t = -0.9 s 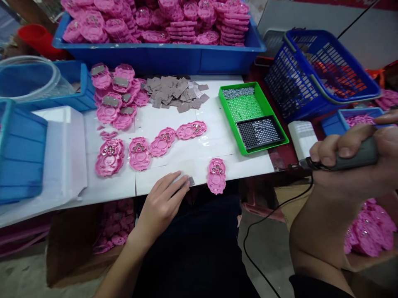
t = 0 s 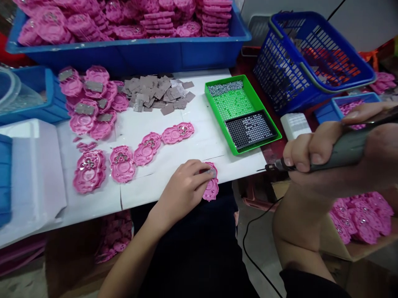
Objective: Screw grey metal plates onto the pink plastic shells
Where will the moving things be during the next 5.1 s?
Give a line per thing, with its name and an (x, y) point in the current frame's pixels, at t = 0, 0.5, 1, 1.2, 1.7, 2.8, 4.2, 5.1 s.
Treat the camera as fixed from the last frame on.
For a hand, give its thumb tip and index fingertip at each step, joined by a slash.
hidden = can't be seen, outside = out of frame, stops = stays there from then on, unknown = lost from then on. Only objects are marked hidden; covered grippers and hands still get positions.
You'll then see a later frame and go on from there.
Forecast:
grey electric screwdriver: (342, 151) (333, 147) (317, 139) (311, 137) (297, 139) (273, 143) (280, 150) (391, 99)
right hand: (384, 104)/(355, 126) (320, 129)/(315, 127) (256, 148)/(268, 135) (250, 152)/(260, 141) (235, 151)/(249, 145) (232, 146)/(249, 144) (218, 160)/(227, 147) (327, 90)/(325, 92)

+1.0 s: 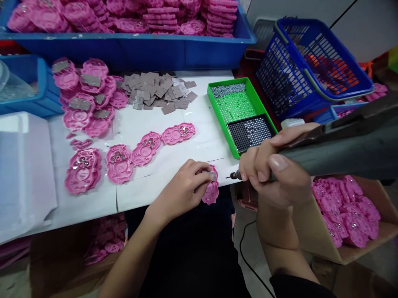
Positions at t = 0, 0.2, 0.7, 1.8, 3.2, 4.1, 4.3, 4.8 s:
grey electric screwdriver: (333, 152) (326, 150) (311, 151) (284, 152) (290, 159) outside outside (391, 90)
left hand: (208, 180)/(215, 181) (208, 180)/(215, 183) (209, 181)/(215, 180) (210, 182)/(216, 181) (206, 182)/(213, 183) (204, 186)/(220, 181) (206, 187)/(221, 181) (198, 182)/(218, 177)
right hand: (265, 156)/(279, 144) (258, 160)/(269, 150) (243, 158)/(256, 153) (240, 153)/(256, 151) (223, 166)/(231, 152) (338, 100)/(334, 101) (321, 92)/(326, 93) (310, 100)/(317, 98)

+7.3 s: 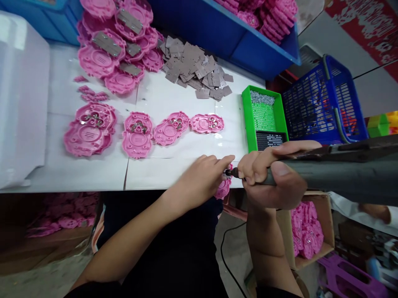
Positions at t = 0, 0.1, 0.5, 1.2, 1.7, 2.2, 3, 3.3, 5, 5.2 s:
grey electric screwdriver: (330, 170) (325, 170) (316, 171) (314, 170) (341, 165) outside (361, 191) (362, 189) outside outside
pink plastic shell: (223, 183) (223, 183) (223, 182) (222, 182) (222, 182) (223, 184) (222, 183) (223, 184) (226, 189) (226, 192)
left hand: (218, 174)/(234, 161) (218, 173)/(234, 160) (218, 173)/(234, 159) (219, 171)/(231, 163) (221, 173)/(229, 167) (226, 178)/(231, 175) (225, 176)/(229, 178) (223, 175)/(233, 173) (231, 184)/(235, 170) (232, 186)/(236, 172)
right hand: (279, 157)/(284, 157) (281, 159)/(285, 157) (274, 162)/(284, 156) (255, 159)/(266, 154) (255, 161)/(258, 150) (321, 175)/(328, 169) (298, 173)/(294, 167) (291, 175)/(286, 161) (339, 142)/(330, 153) (385, 161)/(377, 159)

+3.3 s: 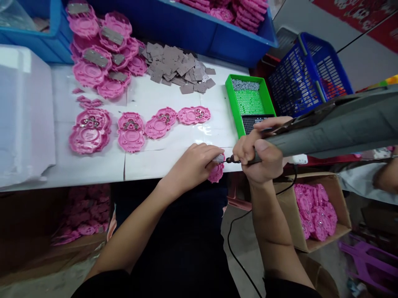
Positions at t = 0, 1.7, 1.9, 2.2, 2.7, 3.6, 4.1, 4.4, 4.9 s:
grey electric screwdriver: (317, 134) (376, 111) outside (345, 141) (318, 128) (327, 123) outside (379, 112) outside
pink plastic shell: (216, 168) (218, 173) (219, 175) (220, 176) (219, 175) (220, 174) (219, 166) stops
left hand: (216, 160)/(225, 156) (223, 166)/(226, 153) (224, 168)/(227, 155) (221, 166)/(227, 156) (219, 165)/(227, 153) (221, 164)/(227, 155) (219, 168)/(228, 170) (225, 173)/(224, 160) (220, 169)/(226, 155)
right hand: (258, 135)/(260, 128) (316, 107)/(311, 122) (353, 114)/(349, 115) (303, 137)/(311, 126) (262, 132)/(268, 134) (273, 131)/(277, 124) (339, 106)/(334, 109) (326, 108)/(321, 120) (368, 114)/(350, 123)

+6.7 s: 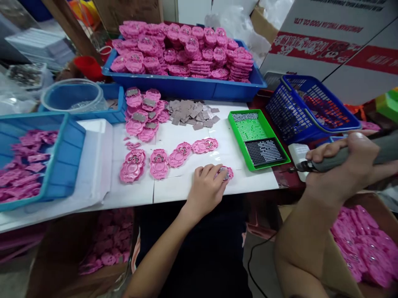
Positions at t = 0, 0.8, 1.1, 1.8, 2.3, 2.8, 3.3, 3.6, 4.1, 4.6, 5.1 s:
grey electric screwdriver: (354, 155) (363, 156) (366, 156) (350, 153) (343, 150) (342, 154) (332, 152) (339, 153) (369, 149) (374, 120) (342, 116)
pink plastic shell: (221, 174) (216, 170) (216, 170) (214, 177) (172, 136) (145, 110) stops
grey metal plate: (225, 172) (222, 170) (222, 170) (219, 176) (180, 131) (152, 106) stops
pink plastic shell: (132, 166) (132, 166) (132, 166) (132, 166) (137, 161) (141, 158) (184, 165) (220, 172) stops
grey metal plate: hidden hidden hidden hidden hidden hidden hidden hidden (196, 122) (198, 151) (200, 194)
left hand: (227, 182)/(229, 172) (193, 137)/(200, 130) (189, 135)/(194, 131) (217, 186)/(222, 178) (183, 139)/(173, 118) (153, 152)/(139, 142) (182, 172)/(182, 157) (222, 179)/(225, 162) (198, 127)/(199, 125) (192, 189)/(209, 175) (186, 206)/(206, 191)

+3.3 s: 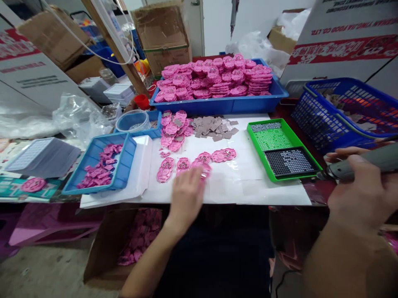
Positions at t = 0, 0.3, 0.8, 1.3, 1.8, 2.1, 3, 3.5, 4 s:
grey electric screwdriver: (367, 162) (377, 163) outside outside (372, 122) (366, 122) (330, 143) (306, 156) (302, 156)
pink plastic shell: (201, 172) (236, 181) (236, 183) (236, 183) (236, 183) (236, 183) (237, 186) stops
grey metal plate: hidden hidden (215, 136) (215, 161) (216, 202) (217, 202) (240, 183) stops
left hand: (201, 180)/(200, 166) (238, 189)/(242, 172) (216, 140)/(217, 138) (209, 196)/(224, 183) (203, 212)/(222, 199) (216, 208)/(224, 205) (244, 189)/(244, 187) (242, 191)/(246, 189) (242, 191)/(244, 183)
right hand: (348, 159)/(383, 145) (351, 164)/(387, 149) (357, 160)/(397, 149) (330, 136)/(347, 127) (310, 132)/(322, 129) (310, 131)/(319, 129) unknown

